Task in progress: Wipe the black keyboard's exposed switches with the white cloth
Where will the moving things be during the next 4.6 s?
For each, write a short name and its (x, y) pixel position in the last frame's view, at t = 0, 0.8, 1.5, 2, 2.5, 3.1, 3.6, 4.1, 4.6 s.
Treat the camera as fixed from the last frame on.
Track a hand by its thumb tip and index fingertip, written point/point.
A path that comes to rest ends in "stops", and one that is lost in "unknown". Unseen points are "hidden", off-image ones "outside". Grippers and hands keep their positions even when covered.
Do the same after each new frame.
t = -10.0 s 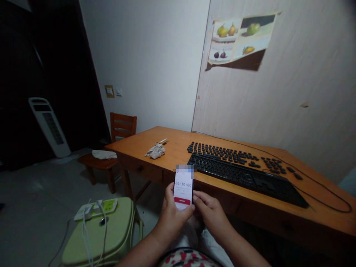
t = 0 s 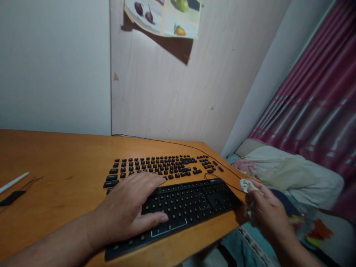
crumpled white cloth: (248, 193) (222, 178) (214, 182) (220, 180) (220, 179) (220, 179) (216, 181) (221, 179) (216, 181)
left hand: (162, 215)/(166, 181) (143, 251)/(156, 184) (139, 247)/(148, 191) (139, 249)/(147, 191) (139, 248)/(148, 191) (141, 250)/(148, 191) (140, 251)/(149, 192) (141, 251)/(149, 192) (141, 256)/(149, 192)
right hand: (247, 186)/(245, 182) (217, 177)/(220, 180) (215, 181)/(215, 183) (219, 180)/(219, 182) unknown

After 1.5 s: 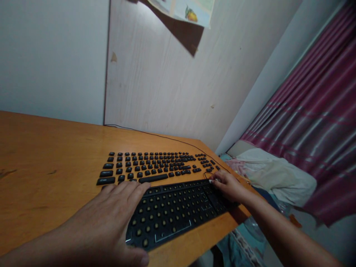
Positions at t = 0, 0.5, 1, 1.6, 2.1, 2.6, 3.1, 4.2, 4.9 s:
left hand: (140, 253)/(147, 189) (140, 256)/(146, 190) (140, 255)/(147, 189) (143, 257)/(148, 190) (142, 258)/(149, 191) (143, 258)/(149, 191) (144, 265)/(149, 191) outside/(139, 189) outside/(123, 201)

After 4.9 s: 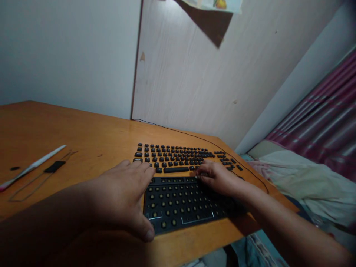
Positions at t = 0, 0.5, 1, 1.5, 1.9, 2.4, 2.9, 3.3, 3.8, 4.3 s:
left hand: (151, 238)/(152, 184) (149, 238)/(146, 190) (149, 237)/(149, 187) (150, 239)/(147, 189) (148, 234)/(147, 189) (148, 236)/(147, 189) (147, 233)/(150, 180) (153, 245)/(160, 181) (155, 240)/(160, 181) (155, 241)/(159, 181)
right hand: (202, 179)/(197, 179) (172, 180)/(168, 181) (160, 185)/(158, 187) (179, 188)/(173, 190) (200, 186)/(194, 188) (220, 185)/(215, 187) (235, 184)/(230, 184) (230, 185)/(225, 186) (231, 189)/(231, 194) (245, 208)/(244, 215)

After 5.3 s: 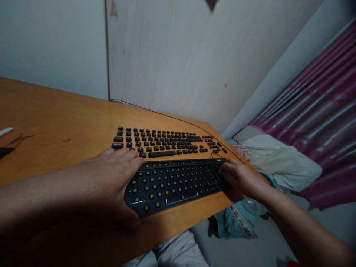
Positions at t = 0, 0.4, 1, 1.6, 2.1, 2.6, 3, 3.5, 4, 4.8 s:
crumpled white cloth: hidden hidden (215, 178) (209, 180) (202, 182) (185, 186) (167, 190) (141, 198) (148, 188) (223, 185)
left hand: (138, 224)/(142, 171) (137, 225)/(142, 171) (135, 223)/(143, 169) (134, 227)/(144, 169) (135, 227)/(143, 171) (135, 231)/(143, 172) (129, 236)/(143, 174) (129, 235)/(147, 160) (130, 235)/(149, 157) (127, 233)/(143, 172)
right hand: (224, 174)/(221, 176) (223, 180)/(219, 182) (220, 180)/(215, 179) (215, 184)/(210, 182) (206, 186)/(200, 183) (189, 191)/(183, 189) (173, 194)/(165, 194) (147, 201)/(136, 198) (148, 193)/(148, 191) (223, 191)/(219, 187)

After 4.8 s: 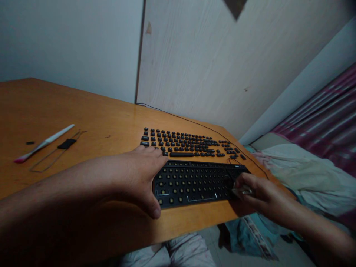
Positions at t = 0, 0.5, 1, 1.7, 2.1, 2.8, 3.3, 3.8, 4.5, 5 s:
crumpled white cloth: (243, 191) (230, 190) (218, 194) (224, 188) (225, 186) (244, 215) (236, 215) (236, 216) (248, 213) (253, 195)
left hand: (156, 218)/(166, 169) (156, 220)/(166, 169) (157, 220)/(166, 169) (157, 219)/(166, 169) (157, 219)/(166, 169) (186, 204)/(179, 169) (188, 192)/(181, 165) (187, 195)/(181, 167) (193, 210)/(185, 164) (189, 212)/(184, 164)
right hand: (243, 197)/(239, 192) (237, 198)/(228, 193) (225, 201)/(217, 197) (221, 194)/(221, 189) (220, 187)/(222, 184) (243, 217)/(223, 198) (238, 218)/(216, 198) (236, 218)/(217, 199) (244, 214)/(238, 212) (249, 195)/(246, 194)

